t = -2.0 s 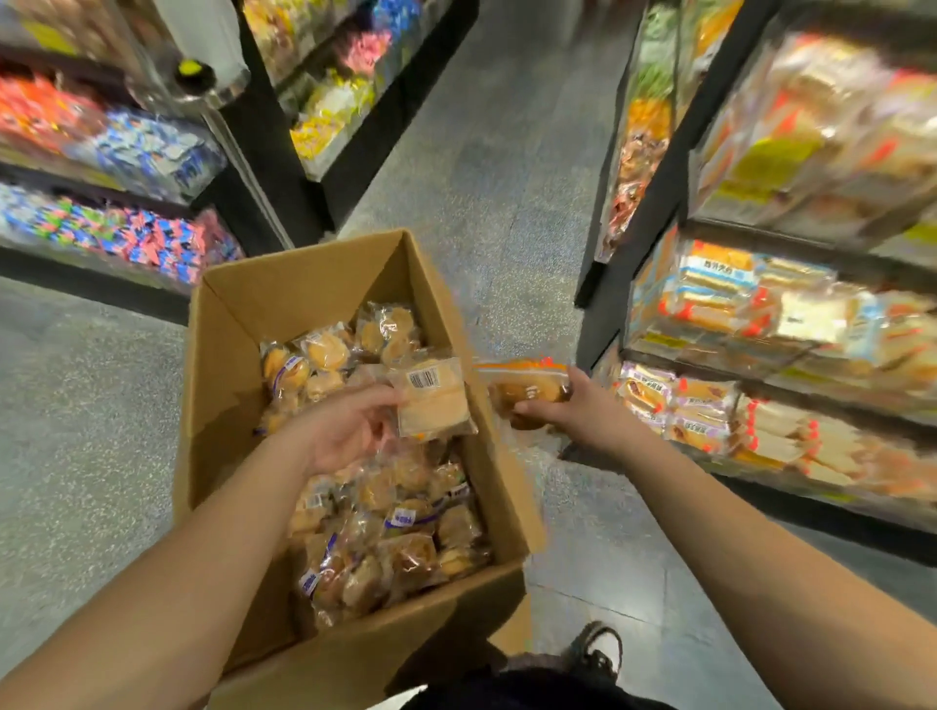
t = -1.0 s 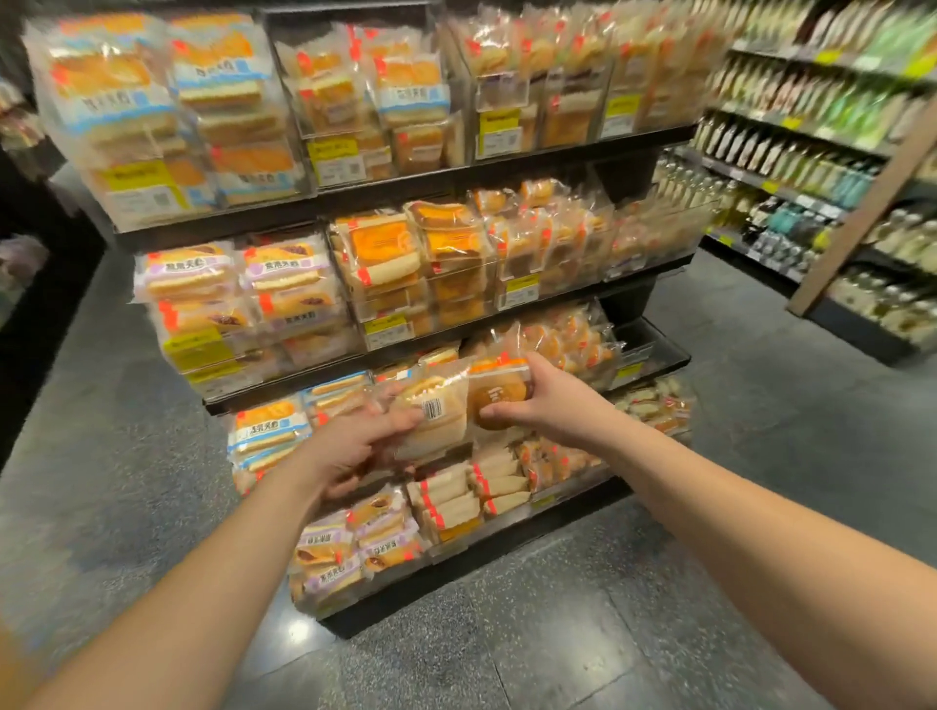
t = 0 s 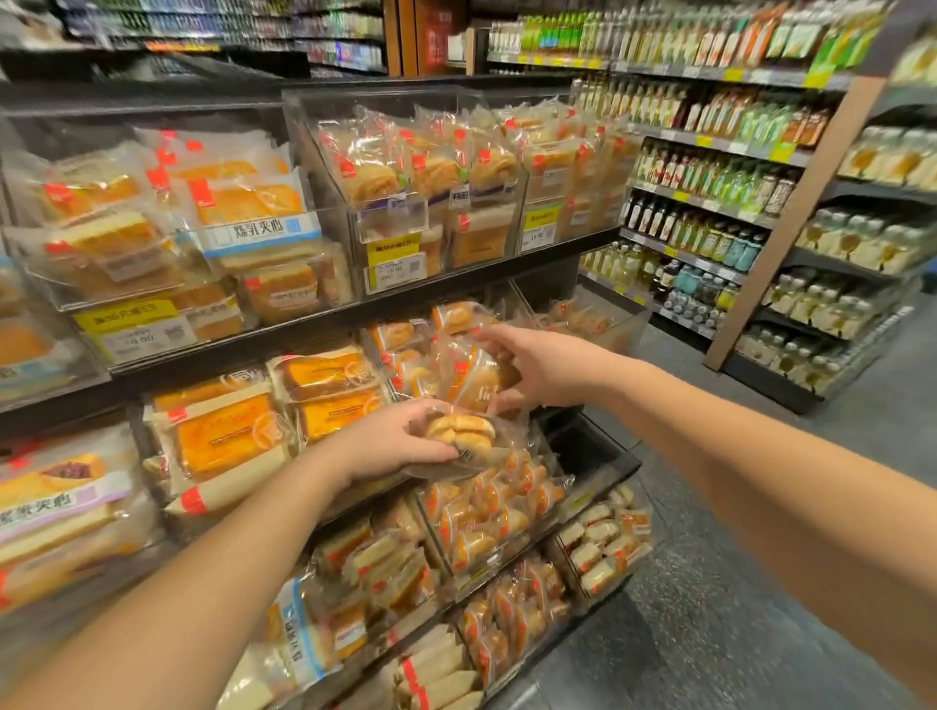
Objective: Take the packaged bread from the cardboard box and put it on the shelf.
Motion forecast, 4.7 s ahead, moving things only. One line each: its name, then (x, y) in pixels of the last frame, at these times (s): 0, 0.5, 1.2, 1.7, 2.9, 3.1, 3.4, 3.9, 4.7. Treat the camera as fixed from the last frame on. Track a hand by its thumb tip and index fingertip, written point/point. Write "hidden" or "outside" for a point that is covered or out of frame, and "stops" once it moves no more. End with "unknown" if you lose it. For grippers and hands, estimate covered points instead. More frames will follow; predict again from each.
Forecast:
bread packet with orange stripe: (471, 373) (505, 310) (505, 311) (486, 306) (480, 303) (478, 302) (494, 295) stops
bread packet with orange stripe: (463, 436) (500, 361) (493, 354) (491, 343) (472, 351) (475, 341) (464, 342) (455, 327) (415, 354)
left hand: (459, 451)/(465, 416) (511, 361)/(493, 344) (494, 363)/(489, 340) (499, 347)/(485, 332) (476, 359)/(466, 337) (477, 351)/(472, 324) (469, 366)/(454, 319) (422, 358)/(406, 318) (417, 371)/(406, 340)
right hand: (487, 410)/(473, 329) (525, 332)/(524, 315) (515, 301)/(530, 309) (500, 306)/(496, 305) (480, 302)/(491, 297) (478, 303)/(489, 296) (475, 295)/(470, 327) (476, 314)/(470, 324) (429, 343)/(415, 330)

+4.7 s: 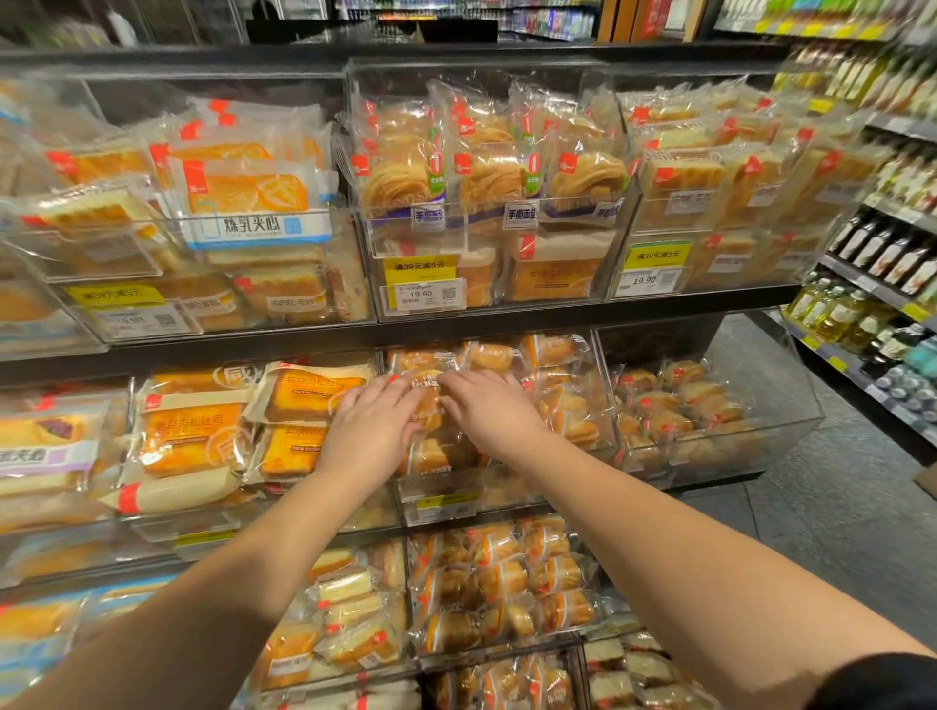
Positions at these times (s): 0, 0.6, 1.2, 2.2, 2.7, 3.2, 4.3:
left hand: (416, 424)/(420, 381) (343, 436)/(340, 405) outside unknown
right hand: (441, 394)/(437, 370) (450, 406)/(462, 378) outside unknown

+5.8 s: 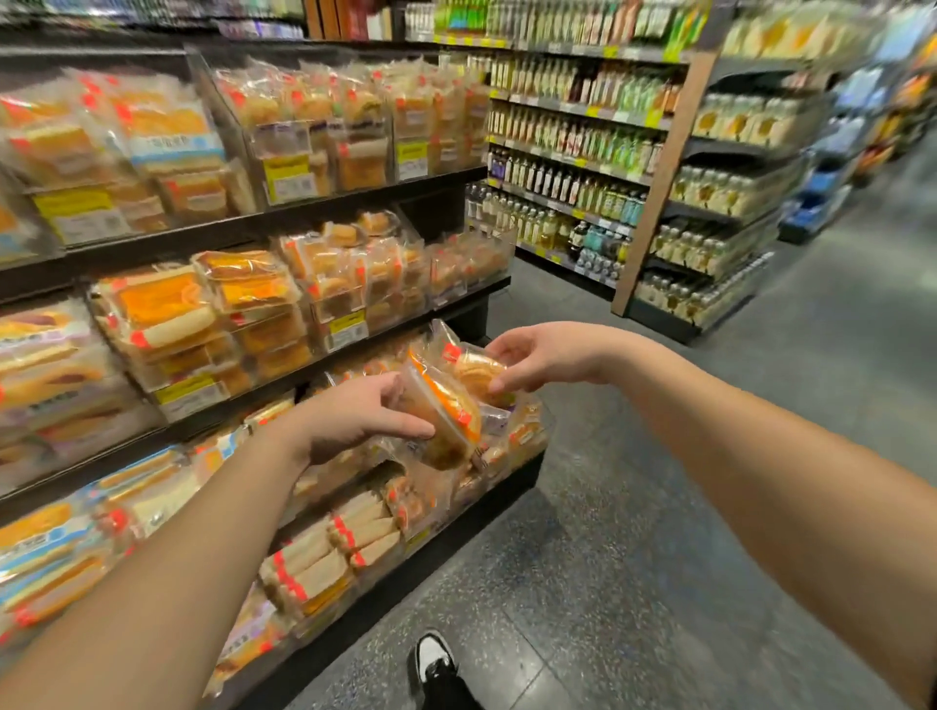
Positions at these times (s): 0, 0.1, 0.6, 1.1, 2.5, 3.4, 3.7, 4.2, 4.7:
bread packet with orange stripe: (439, 411) (438, 375) (439, 265) (414, 232) (411, 228) (397, 219) (363, 198) (363, 224) (357, 233)
bread packet with blue stripe: (476, 370) (471, 341) (461, 243) (458, 202) (410, 235) (413, 227) stops
left hand: (442, 428)/(429, 400) (439, 389)/(444, 362) (440, 272)/(442, 249) (423, 238)/(406, 222) (413, 233)/(407, 223) (402, 217)/(375, 208) (374, 187)/(358, 201) (354, 235)/(343, 227) (355, 244)/(341, 227)
right hand: (486, 385)/(479, 364) (478, 355)/(471, 338) (467, 254)/(466, 245) (469, 212)/(464, 194) (415, 224)/(416, 224) (402, 209)/(395, 210) (381, 212)/(374, 218) (378, 221)/(372, 223) (366, 229)/(362, 222)

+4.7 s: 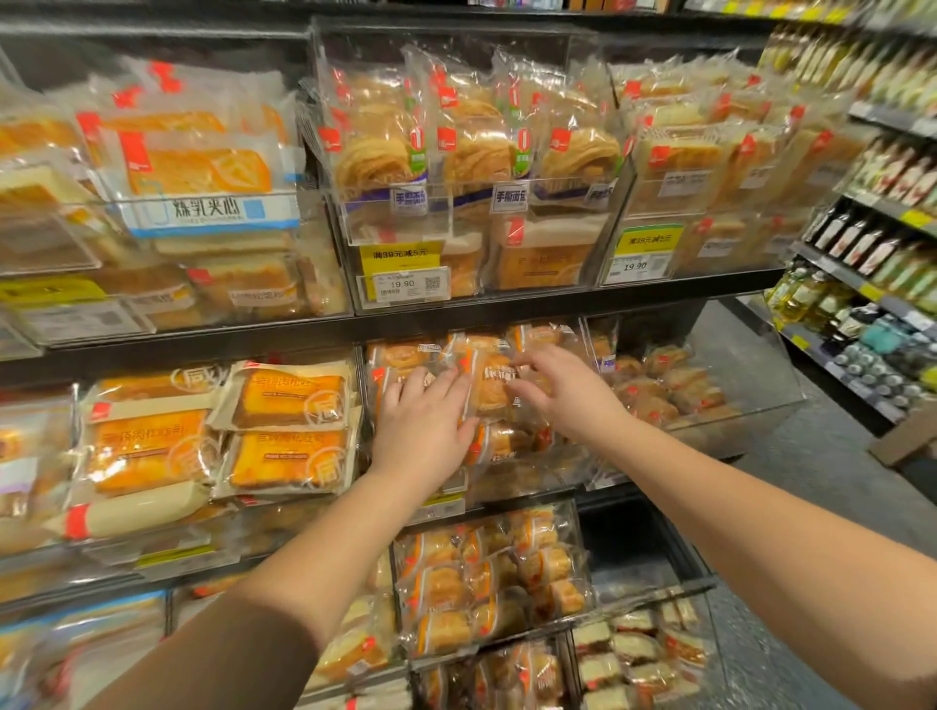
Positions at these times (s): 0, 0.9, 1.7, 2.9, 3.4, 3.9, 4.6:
left hand: (478, 409)/(468, 363) (474, 416)/(453, 374) outside unknown
right hand: (509, 379)/(509, 354) (539, 393)/(539, 351) outside unknown

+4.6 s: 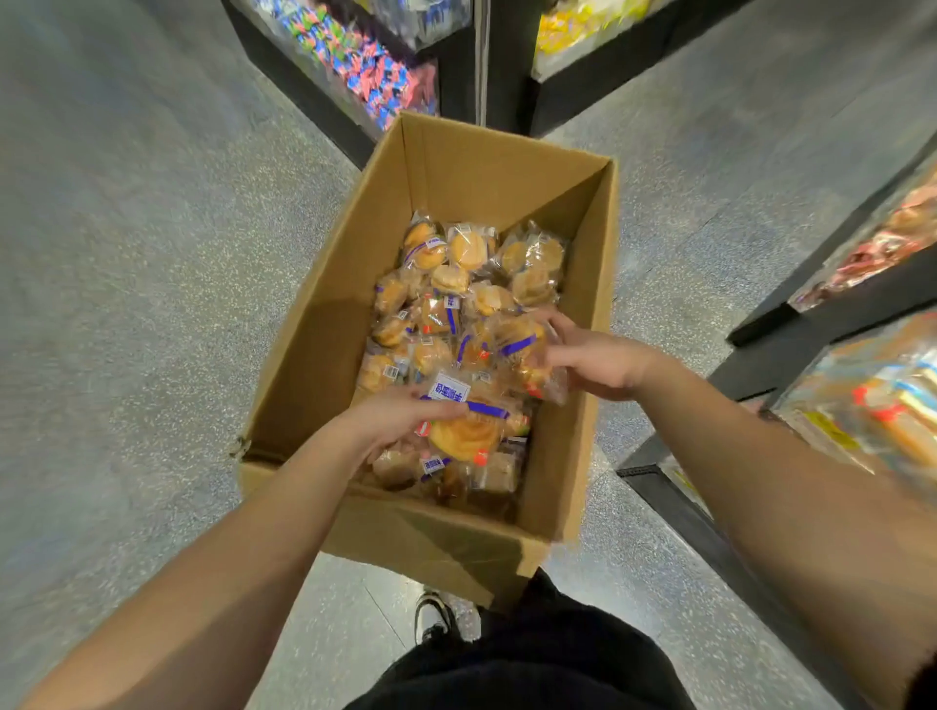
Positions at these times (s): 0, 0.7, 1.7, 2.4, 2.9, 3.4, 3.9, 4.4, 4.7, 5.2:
bread packet with blue stripe: (467, 420) (601, 514) hidden hidden hidden hidden outside outside outside outside
bread packet with blue stripe: (524, 351) (703, 519) hidden hidden hidden hidden hidden outside outside outside
left hand: (465, 405)/(447, 405) (633, 532)/(627, 516) unknown
right hand: (521, 369)/(508, 321) (645, 538)/(689, 473) unknown

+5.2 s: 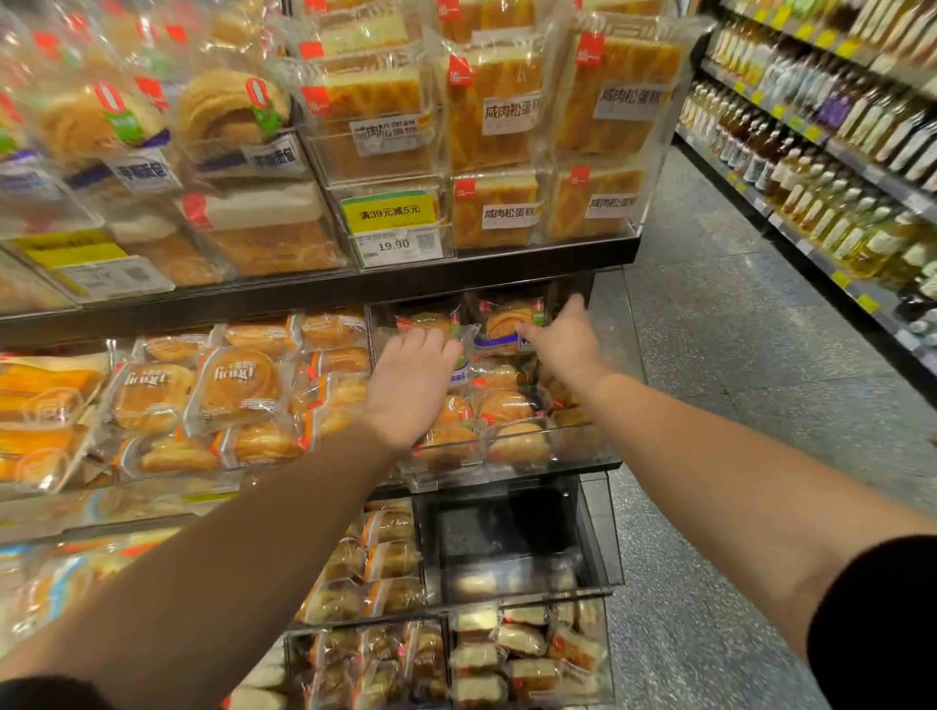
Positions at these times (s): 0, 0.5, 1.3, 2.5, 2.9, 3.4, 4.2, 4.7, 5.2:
bread packet with blue stripe: (432, 331) (426, 334) (415, 367) hidden hidden hidden hidden hidden hidden
bread packet with blue stripe: (508, 324) (495, 326) (493, 339) hidden hidden hidden hidden hidden hidden
left hand: (428, 367)/(448, 348) (439, 389)/(450, 343) (423, 398)/(420, 377) outside outside outside outside outside outside
right hand: (517, 324)/(565, 295) (504, 329)/(534, 304) (521, 348)/(536, 340) outside outside outside outside outside outside

